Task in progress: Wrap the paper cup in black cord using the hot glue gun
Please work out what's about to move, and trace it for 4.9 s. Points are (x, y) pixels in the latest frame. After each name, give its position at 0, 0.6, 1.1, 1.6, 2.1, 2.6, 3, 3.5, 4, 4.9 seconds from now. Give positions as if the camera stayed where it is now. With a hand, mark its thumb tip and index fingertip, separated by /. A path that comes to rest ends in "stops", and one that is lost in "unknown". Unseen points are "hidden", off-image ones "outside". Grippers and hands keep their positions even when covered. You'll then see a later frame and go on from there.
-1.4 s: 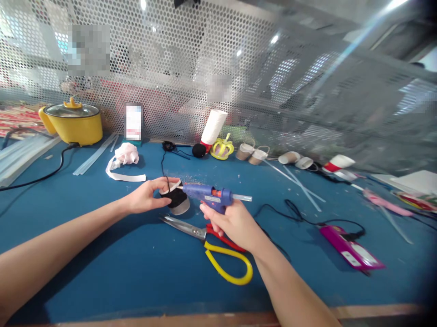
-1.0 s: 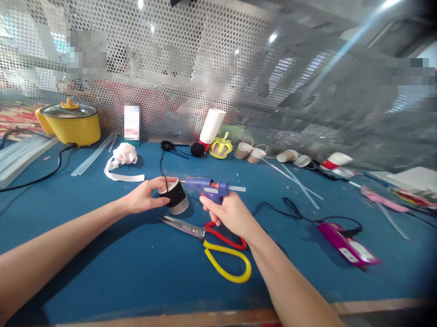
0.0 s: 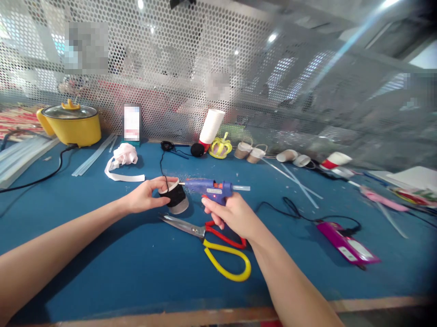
paper cup wrapped in black cord: (176, 196) (175, 198) (176, 202) (177, 200) (180, 204) (182, 208) (185, 208) (186, 208) (182, 202) (174, 202)
blue hot glue gun: (213, 188) (209, 178) (215, 181) stops
left hand: (171, 200)/(162, 197) (170, 202)/(162, 199) (171, 203)/(164, 202) (173, 201)/(165, 200) (175, 203)/(166, 203) (175, 205)/(171, 206) (174, 204)/(176, 203) (171, 203)/(175, 203) (170, 199)/(173, 195) (174, 198)/(170, 197)
right hand: (202, 199)/(209, 212) (205, 176)/(213, 187) (160, 177)/(169, 192) (186, 177)/(189, 182) (191, 181)/(194, 187) (191, 181)/(191, 184) (195, 179)/(196, 187) (197, 181)/(198, 185) (193, 181)/(199, 185) (182, 186)/(187, 191)

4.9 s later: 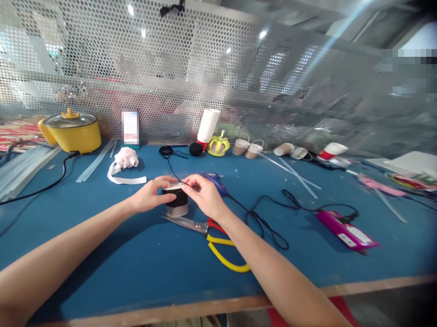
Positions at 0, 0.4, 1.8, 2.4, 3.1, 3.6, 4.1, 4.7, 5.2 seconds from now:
blue hot glue gun: (214, 181) (214, 181) (214, 181) (214, 181) (214, 181) (210, 179) (214, 169) (210, 189) (205, 192)
left hand: (176, 197)/(173, 197) (176, 194)/(174, 194) (174, 191)/(169, 192) (175, 191)/(170, 191) (178, 194)/(171, 196) (176, 195)/(171, 196) (175, 191)/(170, 193) stops

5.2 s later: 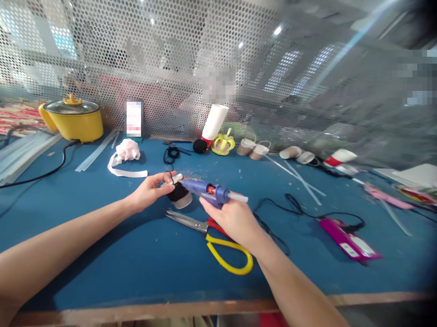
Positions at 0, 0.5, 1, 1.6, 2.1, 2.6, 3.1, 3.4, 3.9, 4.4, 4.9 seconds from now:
blue hot glue gun: (210, 192) (208, 194) (213, 188) (213, 188) (207, 194) (215, 187) (215, 187) (215, 187) (210, 193) (217, 186) (217, 185)
right hand: (204, 198)/(203, 198) (203, 199)/(203, 199) (207, 196)/(205, 199) (205, 196)/(205, 200) (202, 199)/(202, 202) (206, 194)/(207, 200) (206, 195)/(207, 203) (206, 195)/(205, 199) (203, 199)/(203, 203) (207, 194)/(210, 204) (208, 194)/(214, 207)

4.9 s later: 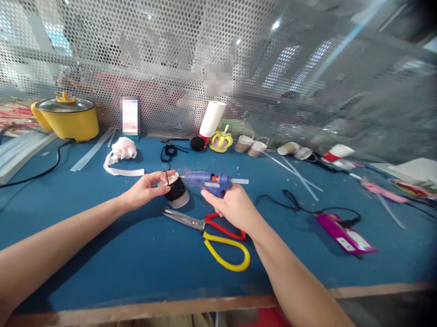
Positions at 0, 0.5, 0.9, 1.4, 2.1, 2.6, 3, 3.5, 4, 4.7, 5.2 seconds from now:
blue hot glue gun: (213, 182) (211, 187) (211, 187) (213, 180) (217, 167) hidden hidden hidden (211, 173) stops
left hand: (172, 187)/(166, 186) (172, 187)/(166, 187) (172, 187)/(166, 186) (172, 187)/(166, 186) (172, 189)/(166, 188) (171, 195)/(169, 196) (171, 189)/(167, 187) (175, 186)/(167, 186) (172, 188)/(169, 188) (167, 186)/(167, 185) (171, 190)/(168, 184)
right hand: (204, 191)/(211, 204) (201, 196)/(203, 202) (201, 197)/(202, 202) (203, 190)/(211, 202) (211, 170)/(212, 179) (183, 161)/(183, 172) (183, 165)/(181, 168) (193, 171)/(191, 171) (189, 174)/(188, 177) (190, 175)/(195, 181) (189, 178)/(193, 183)

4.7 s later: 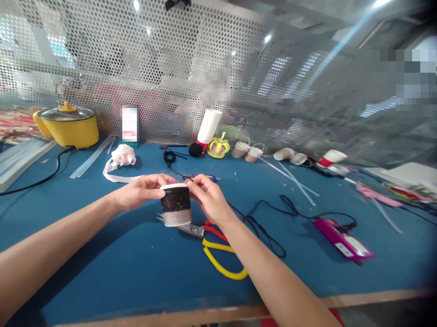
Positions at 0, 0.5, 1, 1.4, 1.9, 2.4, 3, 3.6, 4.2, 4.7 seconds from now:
blue hot glue gun: (208, 178) (208, 178) (208, 178) (208, 178) (208, 178) (208, 178) (208, 178) (208, 178) (208, 172) (208, 193)
bundle of black cord: (169, 157) (168, 158) (165, 158) (165, 158) (165, 158) (165, 158) (186, 157) (161, 155) stops
left hand: (165, 193)/(165, 192) (169, 197)/(166, 190) (172, 197)/(173, 196) (173, 195)/(173, 194) (172, 195)/(170, 194) (169, 197)/(169, 197) (172, 200)/(170, 199) (172, 195)/(168, 193) (172, 195)/(167, 194) (169, 189)/(165, 191)
right hand: (188, 182)/(192, 187) (187, 185)/(190, 190) (177, 190)/(180, 196) (179, 190)/(182, 194) (177, 191)/(179, 195) (185, 181)/(187, 183) (182, 127)/(181, 123) (190, 149)/(190, 155) (214, 183)/(214, 175) (200, 204)/(202, 211)

